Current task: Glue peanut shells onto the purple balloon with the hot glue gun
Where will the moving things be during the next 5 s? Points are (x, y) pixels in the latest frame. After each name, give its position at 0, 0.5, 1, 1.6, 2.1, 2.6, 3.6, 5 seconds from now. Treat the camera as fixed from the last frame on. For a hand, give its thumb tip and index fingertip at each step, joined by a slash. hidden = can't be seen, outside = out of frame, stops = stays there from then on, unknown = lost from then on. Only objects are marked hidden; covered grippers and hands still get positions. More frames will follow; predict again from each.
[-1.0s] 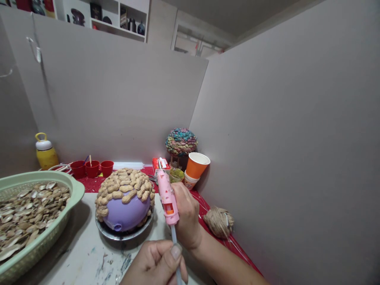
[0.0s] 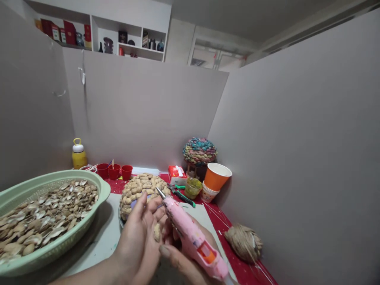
pink hot glue gun: (191, 234) (192, 227) (199, 217) (209, 205) (210, 225) (218, 214) (259, 216) (248, 229)
translucent glue stick: (230, 280) (232, 279) (254, 276) (287, 273) outside outside outside outside
peanut shell piece: (157, 232) (162, 232) (176, 219) (184, 214) (181, 233) (189, 221) (207, 219) (197, 229)
left hand: (151, 196)/(167, 196) (150, 197)/(171, 193) (182, 245)/(185, 215) (183, 251)/(183, 219) (174, 254)/(194, 227) (172, 247)/(189, 235) (190, 260)/(207, 255) (180, 244)/(175, 204)
right hand: (164, 243)/(165, 224) (165, 232)/(168, 222) unknown

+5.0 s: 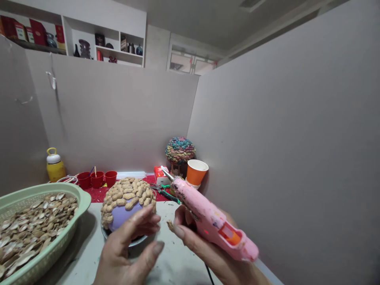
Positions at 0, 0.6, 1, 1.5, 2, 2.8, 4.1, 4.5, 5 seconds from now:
pink hot glue gun: (211, 219) (193, 238) (197, 239) (198, 224) (183, 238) stops
translucent glue stick: (268, 273) (262, 271) (257, 270) (252, 269) hidden hidden hidden hidden hidden
peanut shell piece: (170, 226) (159, 230) (157, 229) (149, 217) (138, 207) (138, 206) (134, 203) (138, 207) (135, 206)
left hand: (156, 245)/(150, 206) (154, 231)/(146, 207) (153, 225)/(147, 206) (147, 213)/(135, 195) (139, 203)/(123, 184) (137, 204)/(120, 184) (133, 200)/(117, 182) (140, 203)/(124, 185) (134, 201)/(126, 186)
right hand: (175, 223)/(179, 228) (164, 234)/(171, 238) (164, 233)/(170, 235) (173, 225)/(173, 221) (168, 251)/(183, 248) (166, 245)/(182, 249) (164, 246)/(181, 249) (162, 246)/(179, 246) (164, 250)/(180, 248)

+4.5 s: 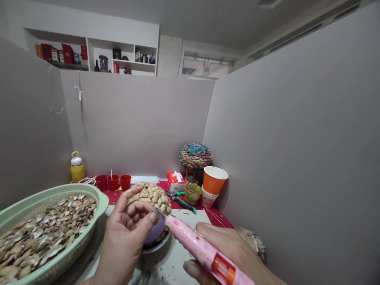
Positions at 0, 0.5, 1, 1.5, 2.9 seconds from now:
pink hot glue gun: (203, 250) (204, 253) (202, 255) stops
left hand: (159, 209)/(142, 189) (153, 206)/(143, 190) (156, 206)/(144, 191) (153, 204)/(142, 189) (151, 205)/(140, 191)

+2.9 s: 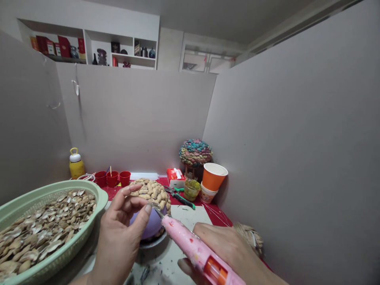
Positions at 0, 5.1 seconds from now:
pink hot glue gun: (198, 253) (185, 199)
peanut shell piece: (151, 205) (134, 202)
left hand: (149, 201)/(139, 187) (143, 198)/(152, 179)
right hand: (181, 254)/(195, 254) (176, 201)/(179, 205)

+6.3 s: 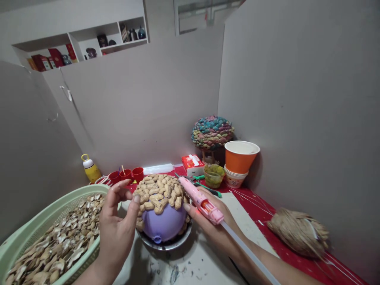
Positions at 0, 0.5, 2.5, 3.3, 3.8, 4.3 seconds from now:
pink hot glue gun: (201, 200) (201, 200) (200, 199) (200, 199) (200, 199) (211, 223)
translucent glue stick: (251, 253) (253, 255) (260, 261) (263, 264) (265, 265) (287, 284)
left hand: (137, 195)/(130, 183) (154, 200)/(140, 175) (131, 236)/(129, 216) (150, 206)/(158, 199) (154, 203)/(157, 199) (153, 198)/(144, 176)
right hand: (187, 203)/(189, 205) (188, 201)/(189, 205) (189, 202)/(192, 206) (190, 202)/(196, 207) (190, 202)/(190, 203) (187, 224)/(182, 215)

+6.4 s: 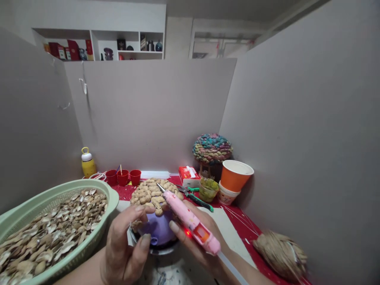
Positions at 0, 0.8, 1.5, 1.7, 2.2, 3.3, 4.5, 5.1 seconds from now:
pink hot glue gun: (190, 222) (204, 226) (199, 227) (199, 228) (199, 228) (199, 229) (200, 229) (207, 227)
translucent glue stick: (233, 269) (299, 274) (289, 272) (290, 274) (290, 276) (284, 277) (289, 277) (297, 280)
left hand: (136, 239)/(131, 214) (150, 233)/(153, 208) (153, 234)/(157, 210) (153, 234)/(157, 210) (153, 235)/(158, 211) (155, 236)/(160, 211) (154, 235)/(160, 212) (144, 236)/(144, 210)
right hand: (174, 223)/(170, 213) (191, 236)/(203, 239) (185, 235)/(200, 239) (185, 238)/(200, 240) (185, 236)/(201, 240) (185, 237)/(204, 243) (186, 235)/(202, 240) (193, 234)/(206, 240)

